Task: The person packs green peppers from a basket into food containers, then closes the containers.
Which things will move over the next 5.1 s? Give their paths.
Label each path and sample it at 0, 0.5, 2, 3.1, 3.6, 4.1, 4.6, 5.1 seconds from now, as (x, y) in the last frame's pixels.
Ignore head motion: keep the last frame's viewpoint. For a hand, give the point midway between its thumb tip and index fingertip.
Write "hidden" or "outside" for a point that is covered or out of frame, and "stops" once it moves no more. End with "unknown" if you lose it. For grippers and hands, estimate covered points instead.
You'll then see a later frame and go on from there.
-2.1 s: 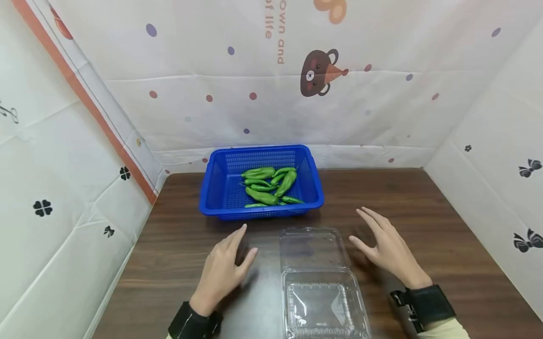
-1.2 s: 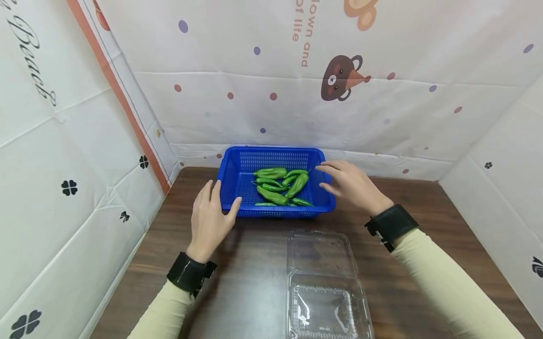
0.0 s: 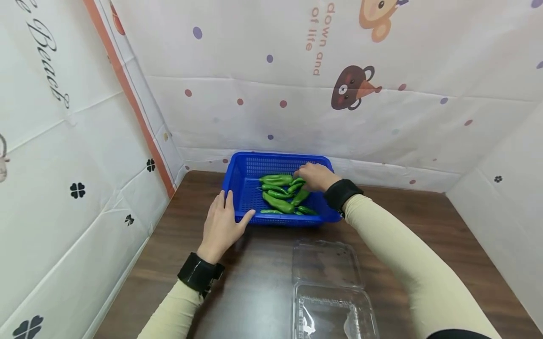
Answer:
large green pepper: (301, 195) (300, 195) (299, 197) (298, 189) (307, 187) (314, 197) (327, 206) (337, 214)
right hand: (300, 185) (299, 190) (302, 191) (305, 190) (314, 193) (323, 203) (334, 212) (343, 222)

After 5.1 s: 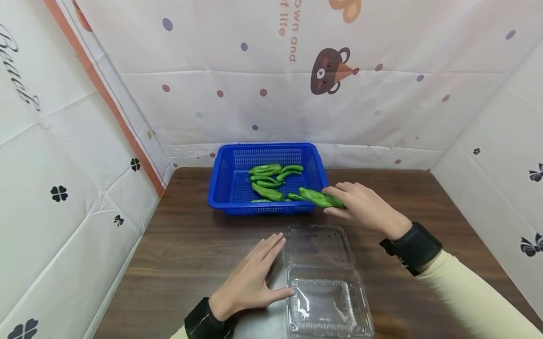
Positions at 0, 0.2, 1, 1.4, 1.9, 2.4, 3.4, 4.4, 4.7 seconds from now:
large green pepper: (321, 199) (323, 201) (329, 223) (329, 237) (327, 256) (323, 272) (314, 292) stops
left hand: (291, 267) (294, 276) (298, 301) (297, 302) unknown
right hand: (327, 206) (330, 209) (333, 229) (335, 244) (332, 263) (326, 279) (318, 299) stops

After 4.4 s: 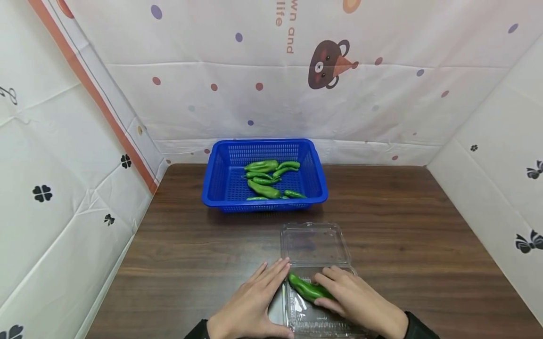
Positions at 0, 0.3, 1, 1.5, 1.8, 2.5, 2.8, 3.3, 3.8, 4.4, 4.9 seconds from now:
right hand: (314, 300) (315, 302) (315, 302) (317, 299) (320, 284) (306, 237) (298, 210) (289, 172) (276, 167) (263, 170) (259, 175)

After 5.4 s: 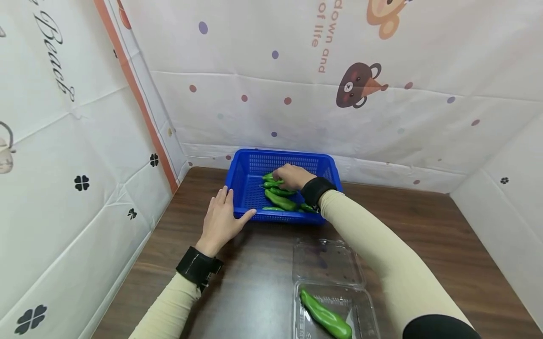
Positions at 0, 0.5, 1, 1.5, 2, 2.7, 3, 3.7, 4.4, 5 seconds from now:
pair of small green peppers: (277, 188) (274, 188) (272, 189) (273, 188) (273, 188) (273, 188) (273, 188) (275, 185) (279, 180) (285, 180)
right hand: (278, 186) (277, 191) (282, 194) (283, 193) (283, 192) (283, 191) (283, 191) (286, 188) (291, 187) (296, 188)

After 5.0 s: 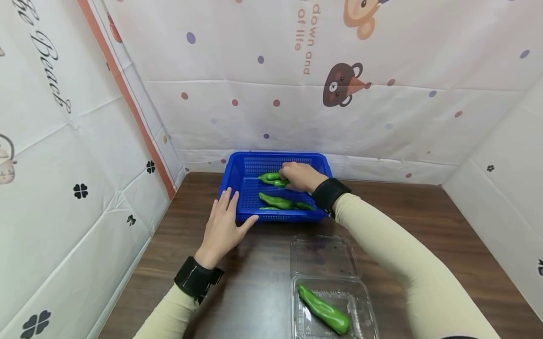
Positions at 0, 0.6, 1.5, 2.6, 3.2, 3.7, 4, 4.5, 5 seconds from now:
pair of small green peppers: (277, 179) (286, 184) (303, 198) (321, 223) (328, 243) (331, 256) (331, 264) (331, 277) (328, 286)
left hand: (247, 205) (259, 217) (281, 238) (298, 273) (304, 290) (304, 297) (302, 299) unknown
right hand: (288, 187) (295, 193) (313, 208) (331, 233) (338, 256) (340, 270) (340, 279) (340, 292) (336, 302)

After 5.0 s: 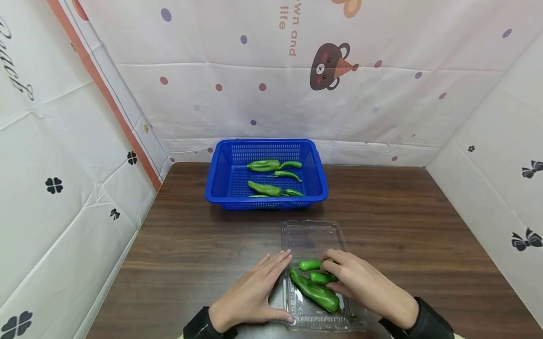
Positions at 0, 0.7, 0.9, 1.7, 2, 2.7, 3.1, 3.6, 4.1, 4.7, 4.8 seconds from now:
pair of small green peppers: (318, 271) (316, 275) (316, 275) (313, 277) (312, 277) (311, 279) (312, 279) (312, 279) (312, 279) (317, 283) (317, 283)
right hand: (326, 287) (326, 290) (327, 291) (324, 289) (325, 286) (321, 291) (321, 291) (321, 291) (322, 291) (322, 276) (320, 269)

